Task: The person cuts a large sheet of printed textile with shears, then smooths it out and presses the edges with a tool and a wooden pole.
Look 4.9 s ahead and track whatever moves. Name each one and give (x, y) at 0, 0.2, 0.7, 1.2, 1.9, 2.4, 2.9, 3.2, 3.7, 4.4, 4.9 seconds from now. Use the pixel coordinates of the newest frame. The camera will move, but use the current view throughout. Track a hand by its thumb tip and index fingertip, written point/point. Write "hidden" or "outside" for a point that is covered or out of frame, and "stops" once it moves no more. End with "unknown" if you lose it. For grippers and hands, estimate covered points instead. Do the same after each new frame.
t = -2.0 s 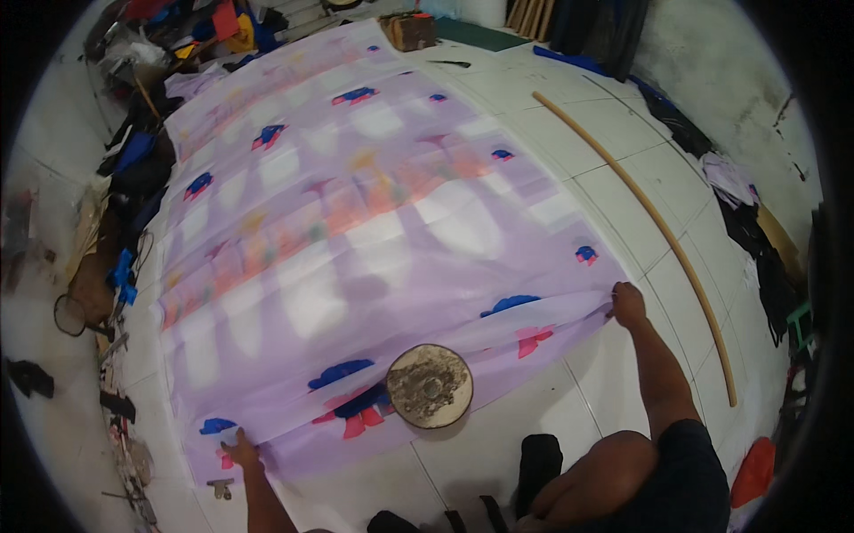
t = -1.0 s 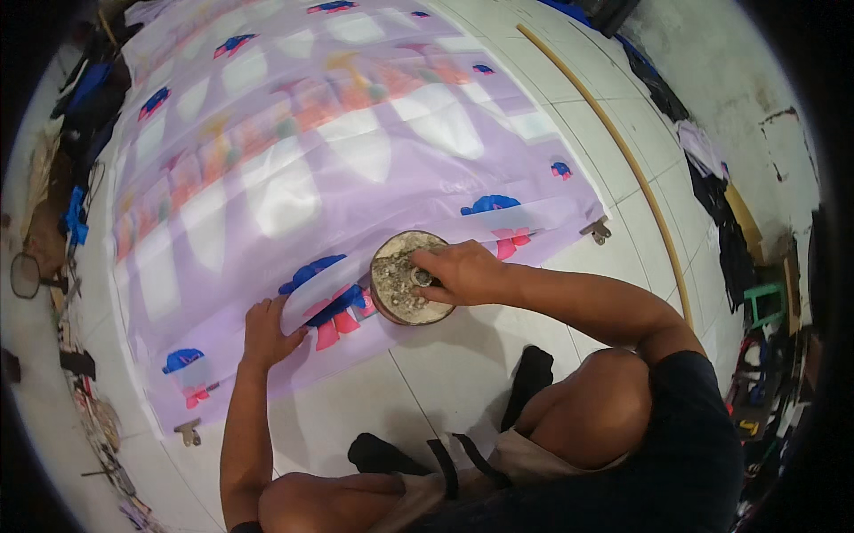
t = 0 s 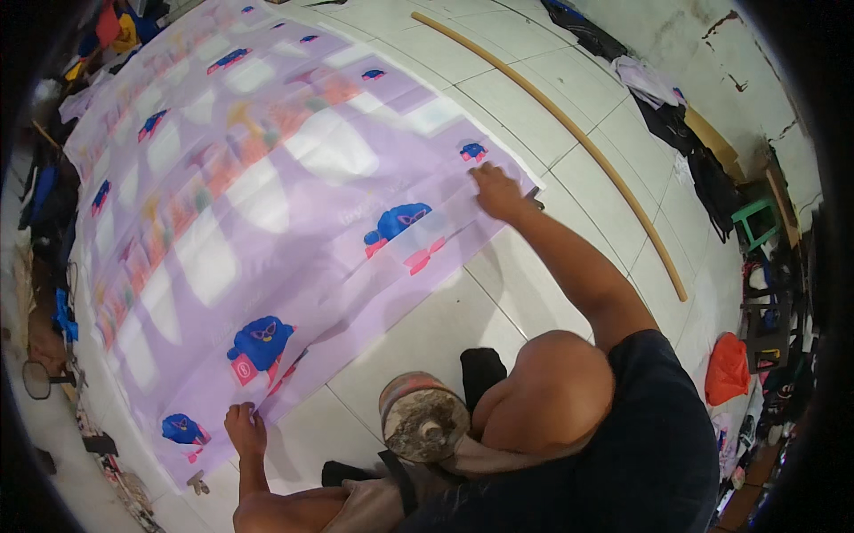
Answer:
lilac printed textile sheet: (260, 207) (269, 187) (290, 158) (311, 179) (282, 188) (287, 182) (299, 178) (292, 178) (308, 153) (363, 146) (363, 146)
left hand: (254, 415)/(251, 409) (235, 415)/(232, 409) (140, 405)/(132, 402) (240, 430)/(232, 423) (244, 430)/(235, 420) (237, 426)/(228, 417) (235, 426)/(227, 418) (240, 430)/(230, 420) (267, 335)/(263, 313) (465, 252)/(466, 229) (465, 250)/(466, 231)
right hand: (476, 196)/(468, 177) (505, 173)/(500, 161) (511, 54)/(514, 44) (533, 194)/(528, 187) (485, 163)/(481, 162) (521, 188)/(519, 182) (517, 189)/(513, 177) (496, 202)/(488, 184) (499, 202)/(490, 184) (535, 211)/(541, 212) (539, 206)/(543, 204)

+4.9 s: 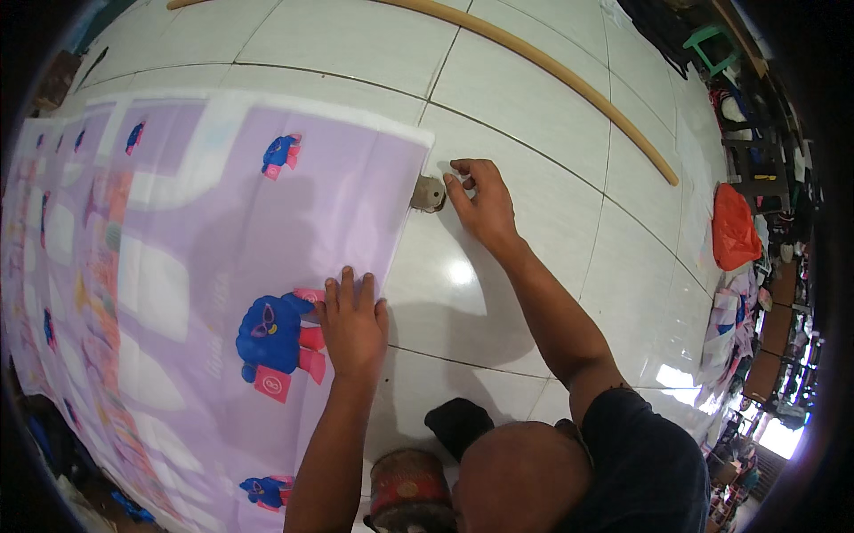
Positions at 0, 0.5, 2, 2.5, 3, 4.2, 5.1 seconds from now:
lilac printed textile sheet: (180, 286) (180, 286) (180, 286) (180, 286) (180, 286) (212, 427) (227, 445)
wide metal bulldog clip: (427, 195) (427, 195) (421, 261) (412, 211) (411, 194) (416, 231) (416, 231)
left hand: (378, 304)/(366, 277) (380, 304)/(369, 275) (378, 301)/(372, 275) (378, 301)/(375, 273) (384, 302)/(376, 272) (283, 500)/(256, 498) (313, 492)/(285, 487)
right hand: (451, 179)/(456, 166) (421, 178)/(421, 161) (443, 256)/(451, 265) (431, 211)/(438, 223) (428, 187)/(437, 209) (264, 424)/(234, 388) (307, 426)/(272, 412)

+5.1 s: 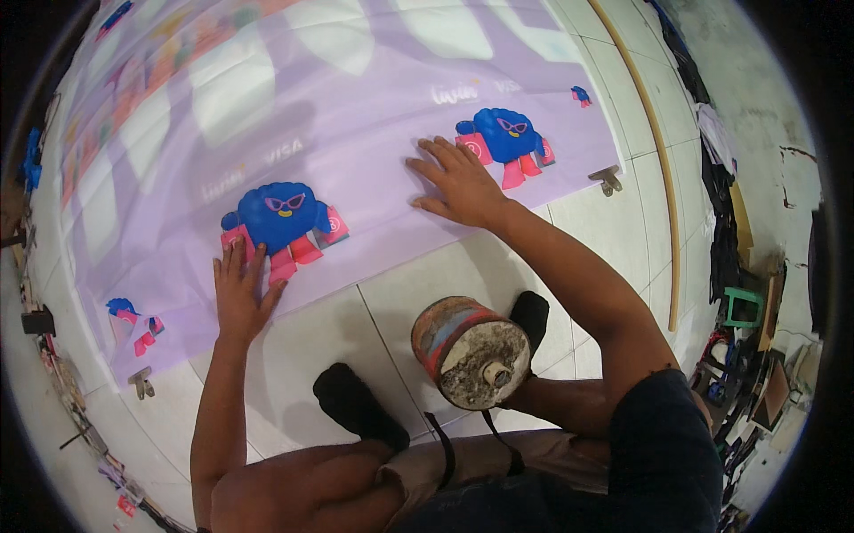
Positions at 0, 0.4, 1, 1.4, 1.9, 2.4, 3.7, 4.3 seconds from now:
lilac printed textile sheet: (320, 127) (326, 120) (280, 130) (280, 130) (280, 130) (280, 130) (181, 170) (200, 194)
red cement-filled tin can: (470, 352) (470, 352) (466, 351) (457, 332) (359, 224) stops
left hand: (279, 281)/(261, 243) (282, 280)/(261, 242) (289, 278)/(267, 240) (292, 276)/(270, 238) (297, 272)/(273, 235) (237, 279)/(218, 248) (124, 318)/(115, 321) (104, 345)/(105, 352)
right hand: (418, 199)/(412, 156) (424, 210)/(417, 166) (499, 396)/(487, 366) (479, 344)/(485, 322) (378, 227)/(384, 193) (300, 202)/(301, 151) (216, 212)/(220, 190) (313, 227)/(314, 209)

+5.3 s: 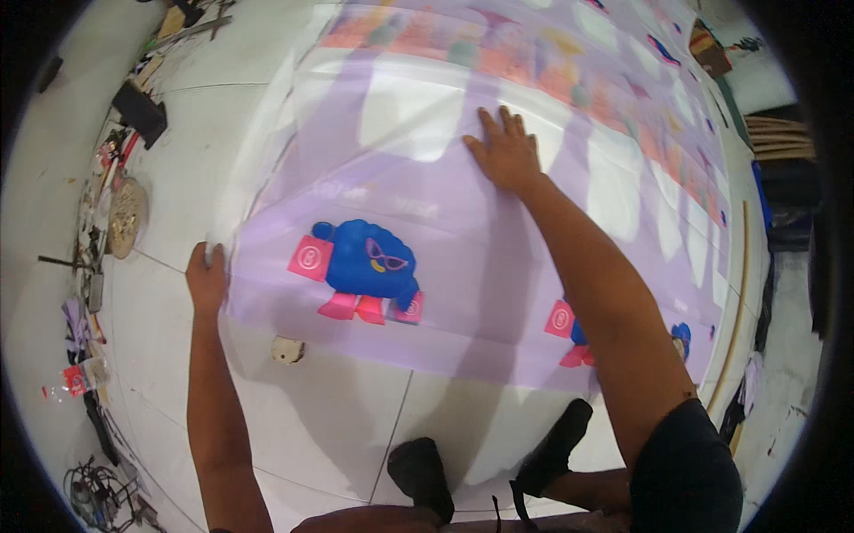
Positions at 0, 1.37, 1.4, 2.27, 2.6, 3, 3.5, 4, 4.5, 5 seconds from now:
lilac printed textile sheet: (487, 167) (501, 206) (506, 212) (535, 233) (534, 232) (531, 236) (518, 225) (498, 198) (475, 142) (475, 142)
left hand: (220, 247)/(213, 243) (224, 218)/(206, 203) (229, 228)/(211, 211) (244, 248)/(219, 226) (246, 246)/(221, 226) (243, 245)/(219, 225) (243, 248)/(217, 229) (230, 316)/(227, 319) (277, 320)/(277, 315) (266, 278)/(252, 249)
right hand: (467, 142)/(486, 112) (504, 230)/(519, 189) (514, 245)/(529, 204) (487, 382)/(484, 359) (488, 374)/(488, 360) (486, 376)/(485, 362) (484, 376)/(483, 364) (490, 374)/(489, 362) (499, 371)/(496, 358) (494, 376)/(491, 360)

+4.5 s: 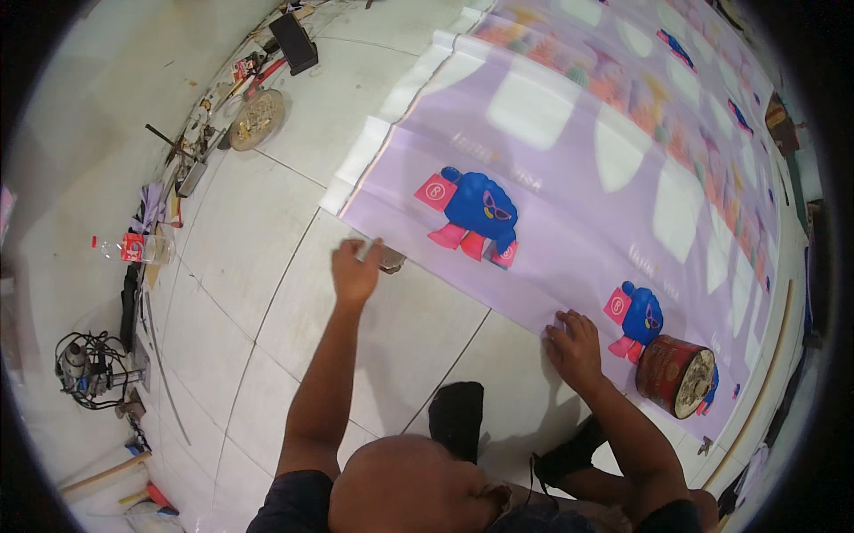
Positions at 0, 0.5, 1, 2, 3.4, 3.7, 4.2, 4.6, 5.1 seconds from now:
wide metal bulldog clip: (391, 260) (391, 260) (391, 260) (385, 260) (375, 238) stops
left hand: (374, 243)/(373, 242) (375, 207)/(370, 180) (379, 207)/(371, 178) (387, 262)/(373, 265) (362, 239)/(349, 241) (343, 307)/(341, 303) (417, 504)/(429, 480) outside unknown
right hand: (551, 344)/(553, 329) (546, 346)/(548, 329) (458, 256)/(452, 230) (443, 259)/(438, 234) (444, 258)/(440, 233) (558, 288)/(549, 264) (674, 429)/(678, 425) (619, 497)/(620, 491) outside

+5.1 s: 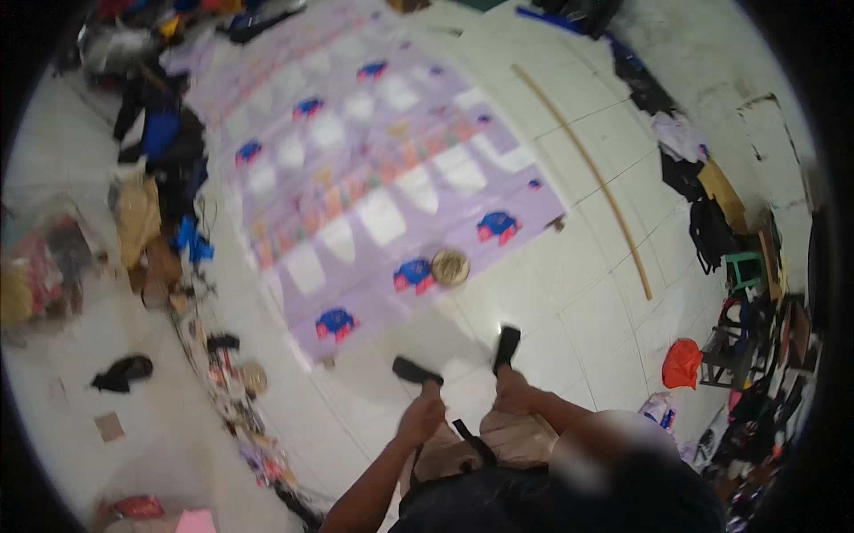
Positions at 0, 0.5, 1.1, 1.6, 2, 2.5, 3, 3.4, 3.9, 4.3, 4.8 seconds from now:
lilac printed textile sheet: (367, 180) (367, 180) (367, 180) (367, 180) (367, 180) (367, 180) (367, 180) (367, 180) (367, 180) (367, 180) (423, 91)
left hand: (440, 409)/(434, 399) (410, 443)/(408, 440) (521, 312)/(507, 323) (564, 138)/(554, 144) (565, 147)/(557, 155) (514, 57)/(510, 66) (522, 48)/(526, 58) outside/(544, 8) (545, 35)/(546, 38) (521, 124)/(523, 135) (506, 146)/(512, 161)
right hand: (503, 412)/(507, 401) (615, 419)/(614, 423) (674, 292)/(671, 291) (680, 293)/(677, 302) (670, 109)/(672, 113) (576, 33)/(573, 34) outside outside outside (422, 51)/(412, 51) (426, 47)/(413, 45)

